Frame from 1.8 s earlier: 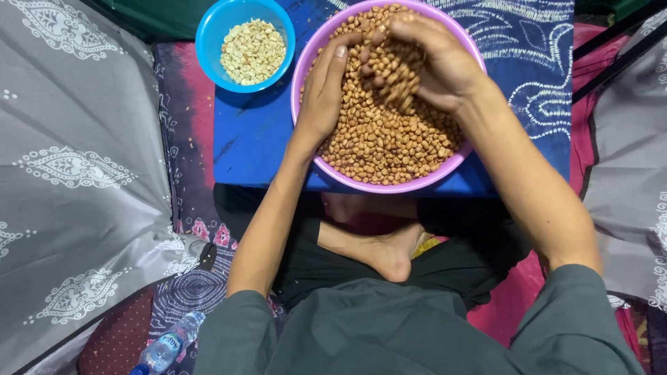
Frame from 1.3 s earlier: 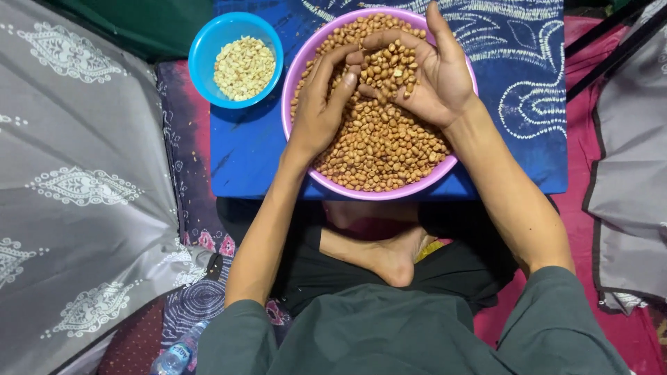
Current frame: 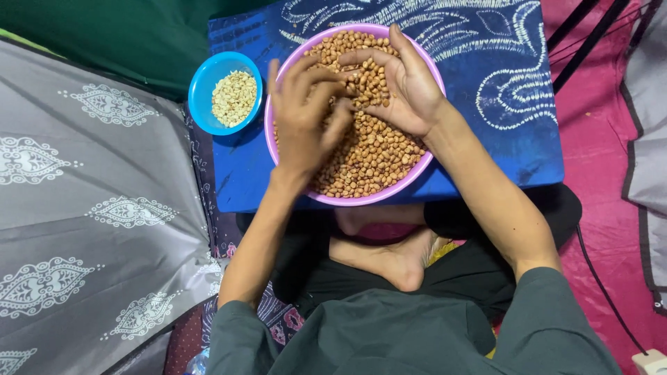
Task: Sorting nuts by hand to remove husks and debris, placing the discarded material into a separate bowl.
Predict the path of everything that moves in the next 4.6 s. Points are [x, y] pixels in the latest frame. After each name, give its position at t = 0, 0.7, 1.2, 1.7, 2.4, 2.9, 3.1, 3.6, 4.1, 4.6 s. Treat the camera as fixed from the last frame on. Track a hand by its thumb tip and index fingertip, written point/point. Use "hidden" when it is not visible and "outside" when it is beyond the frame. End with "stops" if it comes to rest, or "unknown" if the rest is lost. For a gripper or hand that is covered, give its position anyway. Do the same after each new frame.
handful of brown peanuts: [370, 83] [363, 90] [367, 88] [365, 93] [360, 99] [361, 104] [359, 105] [356, 111] [369, 105] hidden
left hand: [343, 98]/[341, 93] [251, 92]/[250, 85] [356, 96]/[357, 83] [355, 96]/[350, 86] [349, 94]/[346, 90] [325, 82]/[316, 82] [322, 93]/[317, 93] [329, 97]/[323, 92] [280, 87]/[276, 86] [248, 105]/[241, 103]
right hand: [398, 30]/[343, 61] [400, 32]/[335, 64] [400, 31]/[339, 65] [410, 30]/[336, 50] [401, 38]/[336, 46] [410, 36]/[337, 42] [407, 36]/[334, 41] [394, 54]/[333, 48] [387, 57]/[344, 50] [374, 63]/[350, 70]

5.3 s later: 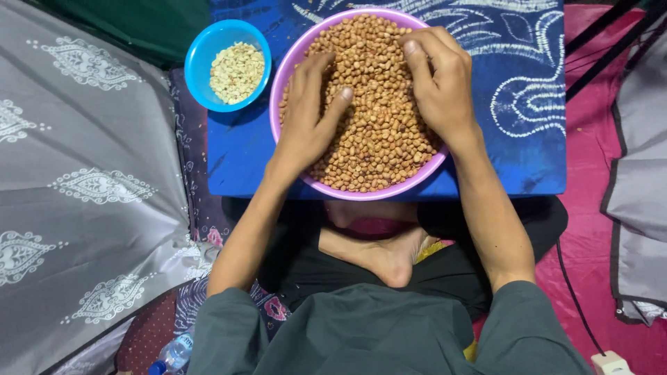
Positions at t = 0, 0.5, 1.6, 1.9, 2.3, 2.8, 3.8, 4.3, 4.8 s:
left hand: [346, 93]/[331, 53] [351, 103]/[337, 67] [386, 133]/[394, 120] [384, 116]/[393, 103] [345, 144]/[344, 128] [372, 155]/[368, 153] [289, 116]/[274, 81] [372, 121]/[346, 82] [404, 129]/[381, 79]
right hand: [410, 45]/[400, 44] [406, 21]/[393, 18] [384, 30]/[383, 39] [385, 33]/[387, 43] [387, 37]/[386, 42] [386, 39]/[383, 40] [386, 38]/[389, 45] [385, 38]/[384, 42] [383, 39]/[381, 47]

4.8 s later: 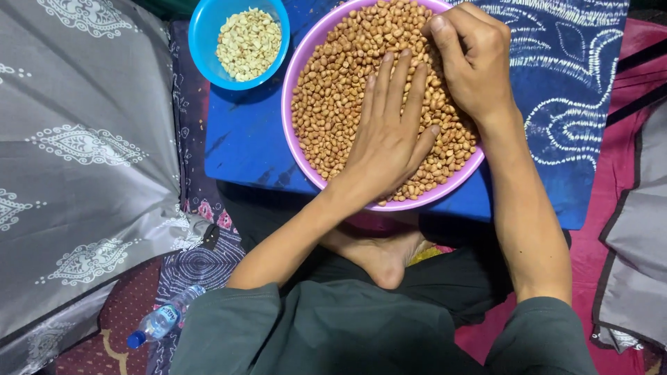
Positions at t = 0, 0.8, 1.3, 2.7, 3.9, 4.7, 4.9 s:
left hand: [434, 129]/[421, 67] [386, 75]/[392, 56] [402, 69]/[403, 52] [382, 180]/[388, 172] [450, 208]/[470, 182] [384, 128]/[414, 122] [362, 121]/[388, 116]
right hand: [435, 21]/[429, 30] [442, 18]/[435, 28] [447, 11]/[438, 29] [447, 12]/[435, 29] [447, 9]/[434, 24] [450, 12]/[437, 21] [450, 13]/[438, 22]

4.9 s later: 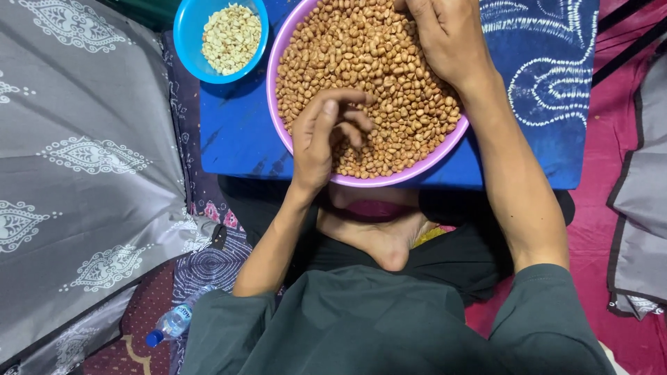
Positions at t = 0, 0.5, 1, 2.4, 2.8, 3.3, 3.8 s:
left hand: [336, 104]/[362, 97] [373, 94]/[392, 67] [376, 118]/[384, 111] [357, 95]/[356, 94] [308, 65]/[308, 54] [227, 42]/[231, 34] [354, 134]/[346, 73]
right hand: outside/[403, 3] outside/[403, 5] outside/[409, 14] [413, 4]/[419, 23] [410, 4]/[404, 16] [410, 0]/[405, 15] [396, 18]/[404, 27]

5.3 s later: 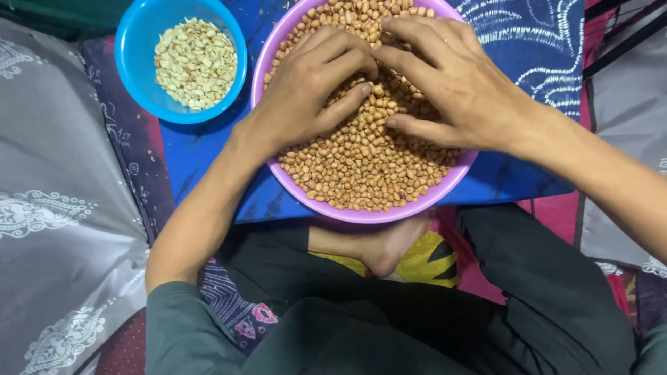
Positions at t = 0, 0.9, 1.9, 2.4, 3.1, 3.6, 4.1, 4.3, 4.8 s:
left hand: [364, 85]/[367, 72] [353, 64]/[370, 36] [353, 62]/[368, 31] [365, 78]/[373, 29] [339, 50]/[367, 27] [343, 47]/[369, 28] stops
right hand: [394, 113]/[379, 47] [337, 199]/[319, 167] [431, 127]/[420, 103] [422, 121]/[408, 122] [441, 49]/[397, 96] [488, 64]/[472, 86] [417, 48]/[400, 93] [404, 42]/[395, 95] [450, 41]/[444, 55]

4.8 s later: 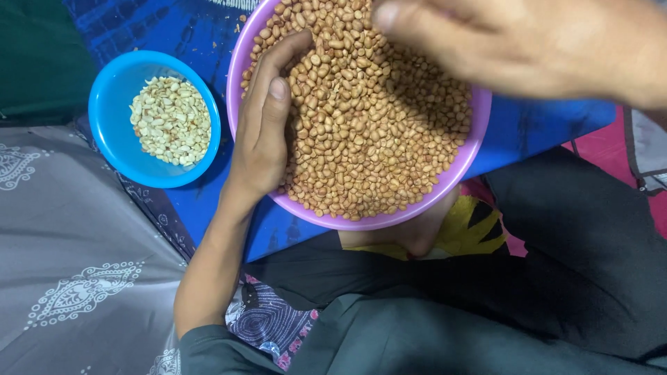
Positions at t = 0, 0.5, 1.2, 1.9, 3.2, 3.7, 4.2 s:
left hand: [278, 86]/[305, 40] [327, 107]/[315, 49] [329, 106]/[323, 65] [335, 99]/[329, 90] [337, 98]/[330, 94] [292, 91]/[290, 91] [144, 105]/[138, 105]
right hand: [400, 26]/[401, 38] [376, 50]/[369, 68] [360, 71]/[350, 87] [366, 76]/[344, 86] [375, 65]/[345, 83] [376, 71]/[347, 92] [375, 71]/[347, 88]

